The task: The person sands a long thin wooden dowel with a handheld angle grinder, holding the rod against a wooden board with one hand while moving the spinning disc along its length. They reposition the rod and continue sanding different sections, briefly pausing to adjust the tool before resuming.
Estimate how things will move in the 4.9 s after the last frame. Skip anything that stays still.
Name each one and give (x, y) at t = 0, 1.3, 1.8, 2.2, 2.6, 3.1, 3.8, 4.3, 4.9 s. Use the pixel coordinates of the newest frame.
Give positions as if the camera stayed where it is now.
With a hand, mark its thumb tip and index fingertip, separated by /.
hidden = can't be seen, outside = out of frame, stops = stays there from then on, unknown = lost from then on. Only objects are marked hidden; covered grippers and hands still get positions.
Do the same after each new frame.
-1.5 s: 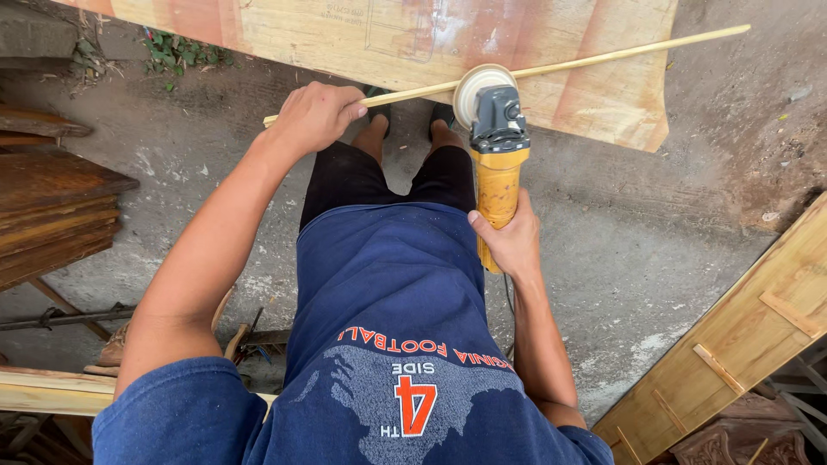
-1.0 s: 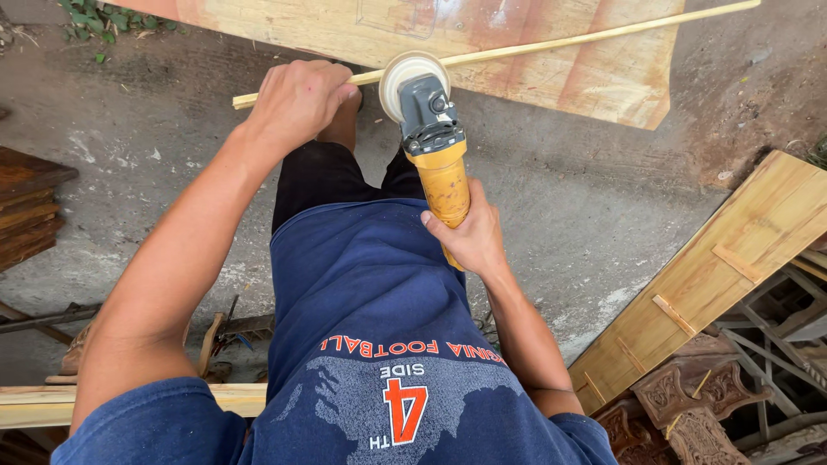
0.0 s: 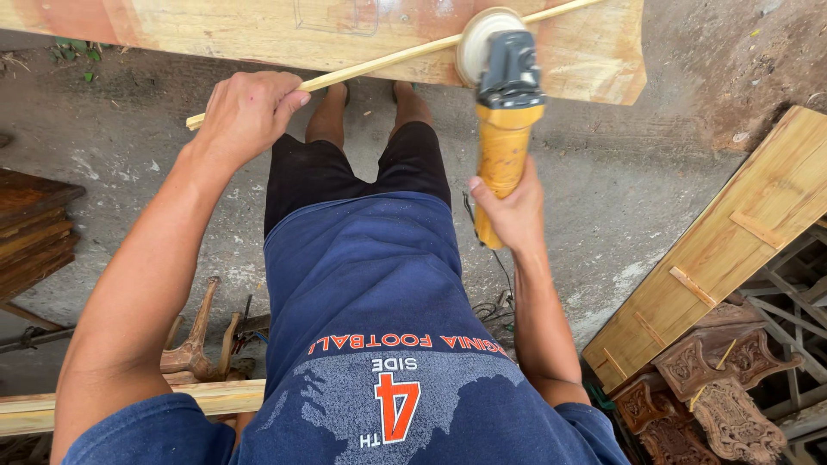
yellow angle grinder: (508, 120) (444, 138) (536, 129) (430, 149) (478, 137) (490, 133) (485, 141) (530, 128) (540, 130)
long thin wooden dowel: (433, 46) (380, 62) (435, 53) (443, 51) (420, 59) (431, 57) (430, 63) (448, 57) (451, 58)
left hand: (305, 95)/(288, 98) (289, 100)/(278, 92) (296, 97)/(295, 81) (300, 96)/(297, 85) (305, 95)/(302, 85) (316, 94)/(311, 83) (322, 98)/(320, 86) stops
right hand: (473, 179)/(500, 156) (438, 203)/(466, 169) (500, 189)/(528, 168) (429, 210)/(457, 175) (455, 196)/(484, 169) (457, 192)/(485, 172) (455, 199)/(483, 177) (488, 183)/(514, 165) (498, 184)/(522, 166)

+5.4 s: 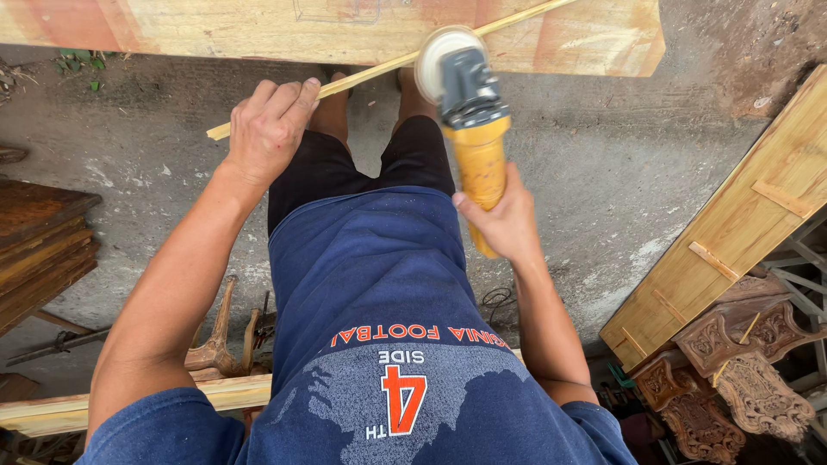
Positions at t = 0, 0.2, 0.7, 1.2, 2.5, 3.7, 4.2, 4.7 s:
yellow angle grinder: (476, 134) (520, 126) (498, 126) (462, 127) (467, 128) (424, 133) (666, 134) (675, 133)
long thin wooden dowel: (411, 57) (419, 54) (415, 54) (396, 57) (373, 60) (352, 67) outside outside
left hand: (313, 101)/(316, 79) (312, 100)/(313, 82) (296, 100)/(309, 83) (294, 104)/(298, 85) (253, 113)/(252, 100) (248, 118)/(248, 109) (207, 19)/outside outside
right hand: (456, 197)/(484, 174) (483, 188)/(510, 166) (474, 186)/(501, 163) (452, 190)/(478, 157) (456, 191)/(482, 162) (430, 198)/(456, 157) (613, 163)/(621, 146) (627, 160)/(624, 141)

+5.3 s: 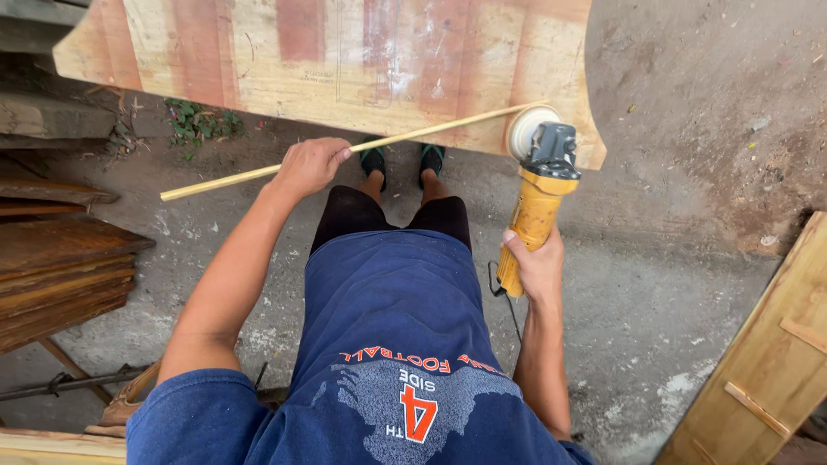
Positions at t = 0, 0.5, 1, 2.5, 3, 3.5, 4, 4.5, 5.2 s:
yellow angle grinder: (543, 192) (441, 206) (485, 197) (460, 212) (446, 217) (465, 215) (499, 210) (525, 204) (444, 208)
long thin wooden dowel: (362, 146) (366, 156) (366, 160) (367, 165) (372, 167) (370, 167) (372, 169) (368, 165) (378, 158)
left hand: (352, 147)/(351, 146) (355, 160)/(351, 161) (349, 164)/(345, 167) (351, 172)/(350, 168) (347, 176)/(351, 166) (345, 173)/(350, 163) (342, 175)/(350, 166) (344, 173)/(347, 163) (361, 163)/(366, 152)
right hand: (506, 235)/(521, 221) (431, 254)/(455, 233) (462, 243)/(487, 230) (448, 258)/(474, 239) (438, 265)/(465, 242) (449, 263)/(477, 243) (471, 255)/(498, 240) (497, 248)/(519, 234) (435, 257)/(461, 232)

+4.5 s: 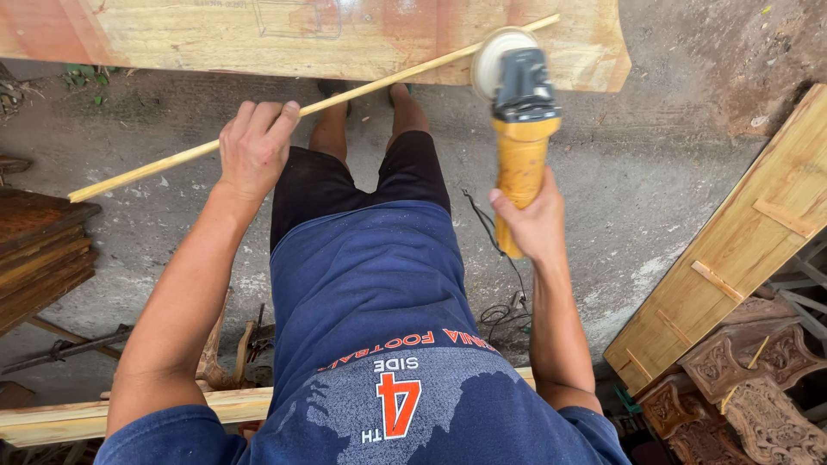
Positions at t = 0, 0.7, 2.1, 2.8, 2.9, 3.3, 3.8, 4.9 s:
yellow angle grinder: (522, 134) (426, 150) (623, 133) (671, 108) (666, 101) (665, 122) (675, 179) hidden
long thin wooden dowel: (323, 105) (334, 93) (312, 28) outside outside outside outside outside
left hand: (294, 118)/(295, 106) (312, 103)/(316, 88) (310, 28)/(303, 16) (195, 25)/outside (189, 29)/outside outside outside outside
right hand: (492, 192)/(516, 170) (422, 213)/(448, 176) (576, 165)/(587, 148) (625, 145)/(630, 123) (620, 140)/(626, 118) (618, 156)/(627, 131) (637, 192)/(641, 170) unknown

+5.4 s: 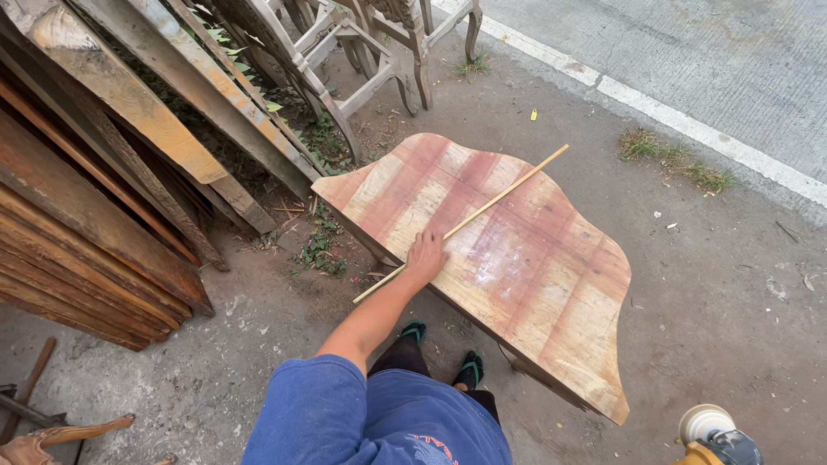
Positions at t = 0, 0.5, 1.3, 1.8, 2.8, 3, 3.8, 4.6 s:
yellow angle grinder: hidden (653, 426) (542, 440) (484, 408) (486, 406) (527, 424) (495, 409) (550, 434)
long thin wooden dowel: (461, 225) (488, 267) (405, 306) (412, 320) (412, 314) (408, 314) (412, 317) (414, 319)
left hand: (453, 245)/(451, 222) (496, 272)/(504, 256) (438, 323)/(437, 322) (437, 330)/(428, 328) (439, 327)/(431, 324) (438, 327)/(429, 324) (430, 328)/(421, 325) (428, 327)/(419, 325)

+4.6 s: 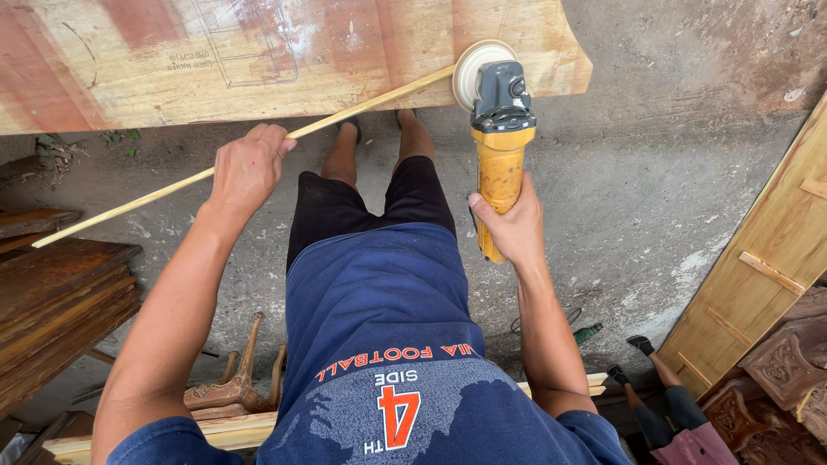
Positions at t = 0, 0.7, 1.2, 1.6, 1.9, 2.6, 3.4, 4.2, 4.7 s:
yellow angle grinder: (500, 142) (424, 170) (530, 136) (504, 150) (436, 168) (429, 162) (461, 143) stops
long thin wooden dowel: (265, 146) (264, 148) (273, 146) (285, 144) (280, 143) (281, 145) (276, 146) stops
left hand: (290, 139)/(279, 145) (297, 136)/(285, 140) (304, 135)/(293, 138) (306, 135)/(301, 132) (300, 131)/(297, 133) (294, 138)/(293, 138) (288, 140)/(286, 142) (285, 138)/(286, 139) (293, 137)/(291, 137)
right hand: (470, 198)/(495, 180) (415, 225)/(443, 194) (495, 186)/(516, 164) (472, 209)/(492, 184) (424, 226)/(451, 198) (420, 219)/(448, 188) (446, 202)/(476, 173) stops

